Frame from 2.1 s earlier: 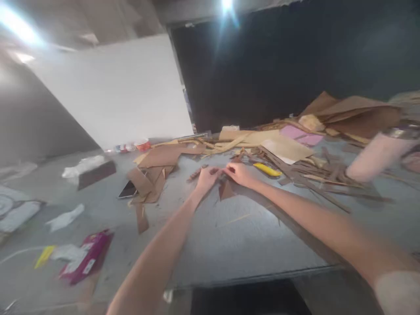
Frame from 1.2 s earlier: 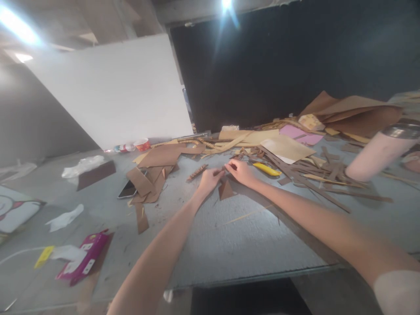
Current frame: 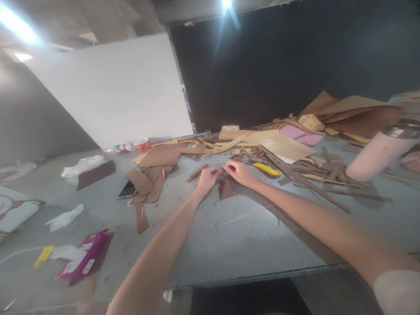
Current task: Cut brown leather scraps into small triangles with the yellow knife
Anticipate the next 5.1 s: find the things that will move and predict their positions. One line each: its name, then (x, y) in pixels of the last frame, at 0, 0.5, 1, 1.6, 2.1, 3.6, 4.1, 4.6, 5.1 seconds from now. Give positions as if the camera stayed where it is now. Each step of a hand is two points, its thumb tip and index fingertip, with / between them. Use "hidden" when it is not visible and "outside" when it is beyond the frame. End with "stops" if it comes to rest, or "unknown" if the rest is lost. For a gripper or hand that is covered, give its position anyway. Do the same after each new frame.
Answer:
brown leather triangle piece: (226, 190) (227, 190) (222, 184) stops
row of stacked brown leather pieces: (196, 172) (196, 172) (196, 172) (196, 172) (197, 173) (217, 169) stops
small folded brown leather scrap: (220, 171) (229, 164) (229, 164) (228, 164) (229, 162) (227, 163) (226, 164) stops
left hand: (225, 169)/(224, 175) (232, 179)/(229, 182) (228, 175)/(227, 178) (227, 173)/(227, 176) (208, 175)/(210, 167) (217, 171)/(222, 166) stops
right hand: (224, 167)/(227, 173) (227, 163)/(227, 168) (227, 163)/(227, 167) (226, 164)/(227, 168) (228, 161)/(231, 165) (227, 161)/(228, 163) stops

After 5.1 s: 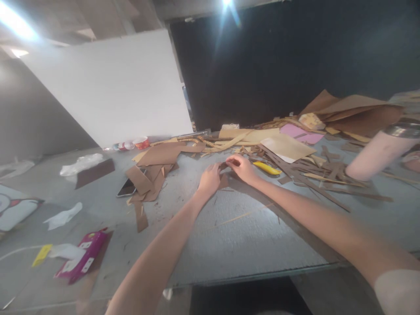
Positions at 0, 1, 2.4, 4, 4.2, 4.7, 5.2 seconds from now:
brown leather triangle piece: (223, 181) (223, 181) (223, 181) (223, 181) (223, 181) (221, 178) (221, 167)
row of stacked brown leather pieces: (219, 167) (218, 167) (218, 167) (211, 166) (208, 168) (207, 169) (203, 171)
small folded brown leather scrap: (224, 164) (225, 164) (224, 165) (217, 162) (214, 163) (213, 164) hidden
left hand: (218, 170)/(223, 165) (218, 170)/(223, 165) (219, 173)/(225, 163) (211, 170)/(216, 160) (209, 170)/(214, 161) (209, 171)/(214, 164) (208, 167)/(212, 159)
right hand: (226, 162)/(227, 163) (227, 161)/(227, 163) (226, 163)/(225, 164) (225, 164)/(226, 169) (222, 169)/(227, 178) (221, 174)/(226, 177) (224, 164)/(228, 168)

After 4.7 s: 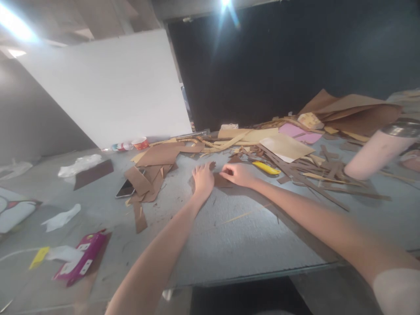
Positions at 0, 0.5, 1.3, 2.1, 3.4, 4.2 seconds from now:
brown leather triangle piece: (220, 179) (220, 167) (216, 167) stops
row of stacked brown leather pieces: (206, 169) (202, 171) (196, 176) stops
left hand: (208, 171)/(213, 164) (208, 167)/(211, 159) (220, 168)/(219, 164) stops
right hand: (220, 174)/(225, 177) (223, 164)/(227, 168) (228, 165)/(223, 167) (220, 170)/(221, 175) (228, 171)/(219, 169) (220, 174)/(219, 172)

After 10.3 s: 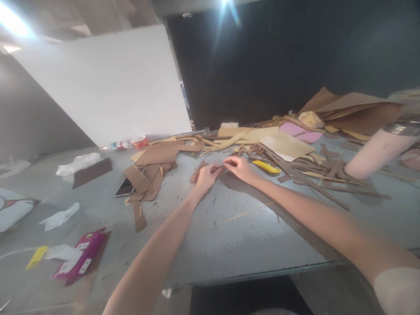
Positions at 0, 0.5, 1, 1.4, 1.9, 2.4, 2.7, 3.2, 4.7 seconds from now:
right hand: (224, 165)/(223, 165) (224, 165)/(223, 166) (221, 165)/(225, 169) (221, 166)/(225, 169) (221, 165)/(228, 169) (222, 164)/(229, 168) (222, 164)/(230, 169) (221, 164)/(230, 169) (221, 168)/(228, 174)

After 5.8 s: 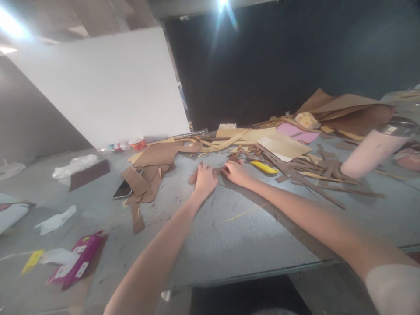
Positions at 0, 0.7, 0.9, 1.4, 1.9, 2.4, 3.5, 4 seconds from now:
left hand: (214, 172)/(216, 176) (216, 179)/(226, 171) stops

